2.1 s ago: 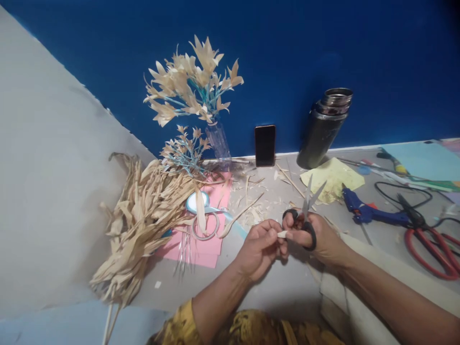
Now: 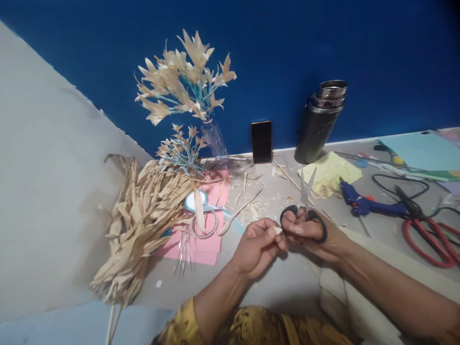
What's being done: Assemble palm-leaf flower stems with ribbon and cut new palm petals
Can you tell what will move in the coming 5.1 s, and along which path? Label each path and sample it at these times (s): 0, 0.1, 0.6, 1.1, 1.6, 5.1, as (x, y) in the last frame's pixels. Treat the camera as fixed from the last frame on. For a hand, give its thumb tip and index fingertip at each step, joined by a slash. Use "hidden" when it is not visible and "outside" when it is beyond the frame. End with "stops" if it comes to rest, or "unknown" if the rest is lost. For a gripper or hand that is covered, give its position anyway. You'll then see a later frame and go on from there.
small palm-leaf petal: (277, 230) (274, 227) (280, 224) (282, 240) (282, 238) hidden
left hand: (279, 231)/(275, 235) (276, 228)/(273, 232) (264, 216)/(268, 228) (275, 240)/(274, 244) (281, 238)/(277, 242) (220, 230)/(222, 235)
right hand: (291, 232)/(291, 227) (294, 229)/(292, 224) (285, 221)/(287, 217) (284, 236)/(289, 231) (281, 236)/(287, 229) unknown

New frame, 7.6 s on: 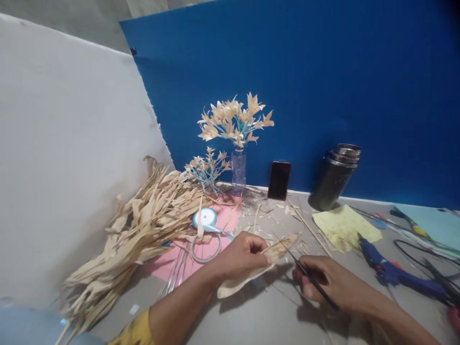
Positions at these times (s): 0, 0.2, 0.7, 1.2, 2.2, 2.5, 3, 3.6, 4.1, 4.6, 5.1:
black-handled scissors: (302, 268) (303, 270) (316, 249) (301, 269) (296, 275) (294, 287) (309, 266) (319, 246) (310, 253) (303, 267) (296, 280)
long dried palm leaf: (259, 265) (247, 270) (277, 284) (268, 250) (263, 261) (258, 277) (254, 289) stops
short rectangular palm-leaf strip: hidden hidden hidden hidden hidden hidden (266, 243) (300, 253) (289, 265) (272, 242) (276, 245)
left hand: (269, 263)/(264, 266) (267, 264)/(261, 266) (290, 275)/(281, 275) (273, 244)/(265, 250) (268, 231)/(268, 237) (280, 249)/(272, 254) (269, 237)/(262, 242) (288, 261)/(284, 264) (290, 258)/(280, 264) (272, 236)/(265, 236) (274, 241)/(263, 239)
right hand: (304, 288)/(309, 286) (299, 287)/(320, 294) (297, 259)/(302, 261) (293, 286)/(300, 288) (293, 292)/(315, 297) (293, 303)/(318, 306) (295, 278)/(302, 279) (299, 260)/(306, 263) (294, 264)/(301, 272) unknown

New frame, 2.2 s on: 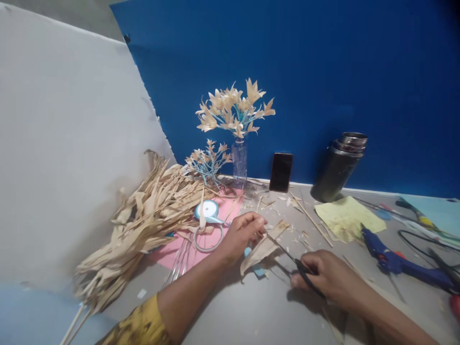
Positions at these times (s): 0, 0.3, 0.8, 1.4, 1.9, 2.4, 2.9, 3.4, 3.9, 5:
black-handled scissors: (296, 263) (294, 274) (309, 254) (320, 235) (311, 242) (303, 255) (296, 267) (299, 267) (300, 267) (320, 234)
long dried palm leaf: (263, 249) (258, 264) (254, 276) stops
short rectangular palm-leaf strip: hidden hidden (266, 232) (300, 242) (289, 254) (272, 231) (277, 234) (275, 232) (275, 240) (283, 259)
left hand: (268, 221)/(269, 227) (280, 238)/(272, 243) (269, 227)/(263, 231) (288, 249)/(284, 253) (290, 247)/(281, 252) (272, 225)/(265, 225) (274, 231)/(264, 229) (275, 233)/(270, 216) (276, 237)/(273, 231) (288, 250)/(287, 235)
right hand: (293, 278)/(314, 284) (293, 289)/(318, 291) (295, 265)/(302, 267) (299, 248)/(307, 252) (295, 252)/(301, 260) unknown

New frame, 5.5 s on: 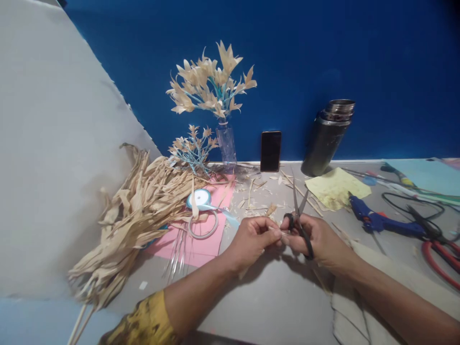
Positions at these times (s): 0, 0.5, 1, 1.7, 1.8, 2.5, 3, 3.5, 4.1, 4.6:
black-handled scissors: (297, 220) (328, 204) (308, 221) (304, 203) (298, 205) (283, 218) (292, 211) (290, 216) (301, 219) (291, 215)
short rectangular palm-leaf strip: (282, 234) (270, 220) (288, 234) (287, 238) (288, 241) (286, 235) (284, 233) (283, 230) (285, 234) (288, 246)
left hand: (286, 232)/(279, 238) (271, 217)/(263, 223) (286, 234)/(278, 237) (285, 238)/(278, 240) (286, 236)/(278, 239) (287, 236)/(279, 240) (281, 229)/(274, 234) (283, 231)/(275, 236) (285, 238)/(282, 239) (287, 245)/(279, 245)
right hand: (281, 243)/(285, 233) (300, 221)/(305, 221) (287, 240)/(290, 233) (297, 230)/(296, 231) (293, 229)/(290, 227) (282, 240)/(286, 233) (285, 233)/(285, 228) (283, 235)/(286, 229) (284, 237)/(290, 235) (292, 239)/(295, 238)

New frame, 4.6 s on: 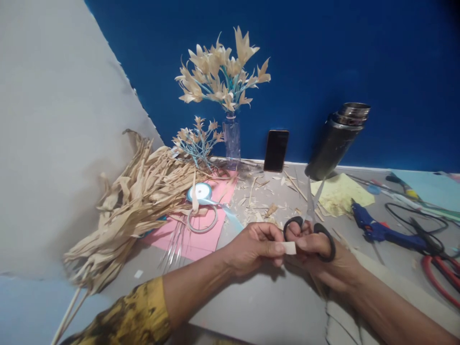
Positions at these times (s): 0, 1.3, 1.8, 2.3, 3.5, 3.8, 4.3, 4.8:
short rectangular palm-leaf strip: (289, 248) (274, 216) (274, 218) (275, 216) (276, 213) (280, 220) (266, 211) (277, 218)
thin wooden stick: (297, 189) (297, 189) (309, 196) (302, 195) (303, 221) (278, 228) (331, 199) (290, 222)
left hand: (289, 248)/(279, 247) (274, 219)/(266, 221) (273, 220)/(265, 224) (274, 220)/(265, 224) (270, 213)/(262, 221) (279, 221)/(270, 230) (271, 213)/(263, 221) (280, 228)/(270, 227)
right hand: (294, 242)/(297, 241) (312, 235)/(307, 241) (307, 200)/(308, 198) (303, 201)/(304, 214) (311, 204)/(319, 237) (276, 222)/(275, 247) (316, 202)/(329, 234) (274, 224)/(281, 232)

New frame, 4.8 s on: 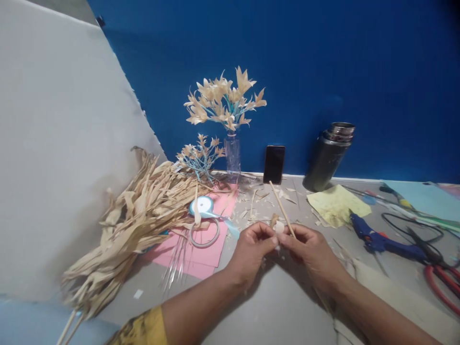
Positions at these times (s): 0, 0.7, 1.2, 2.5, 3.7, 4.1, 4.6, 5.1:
black-handled scissors: (300, 241) (300, 241) (300, 241) (300, 241) (298, 240) (301, 236) (278, 245) (275, 251)
short rectangular palm-leaf strip: (279, 229) (286, 244) (282, 241) (285, 236) (266, 224) (267, 224) (260, 218) (260, 223)
thin wooden stick: (292, 232) (293, 234) (283, 241) (339, 207) (305, 215) stops
left hand: (282, 239)/(273, 239) (285, 245)/(276, 244) (286, 244)/(277, 245) (279, 234)/(269, 239) (271, 228)/(262, 233) (268, 226)/(260, 229) (257, 217)/(251, 220) (259, 221)/(251, 222)
right hand: (277, 235)/(284, 244) (283, 248)/(288, 256) (282, 236)/(295, 267) (333, 199)/(339, 223) (309, 243)/(310, 245) (307, 245)/(308, 247) (278, 249)/(286, 269) (274, 261)/(287, 279)

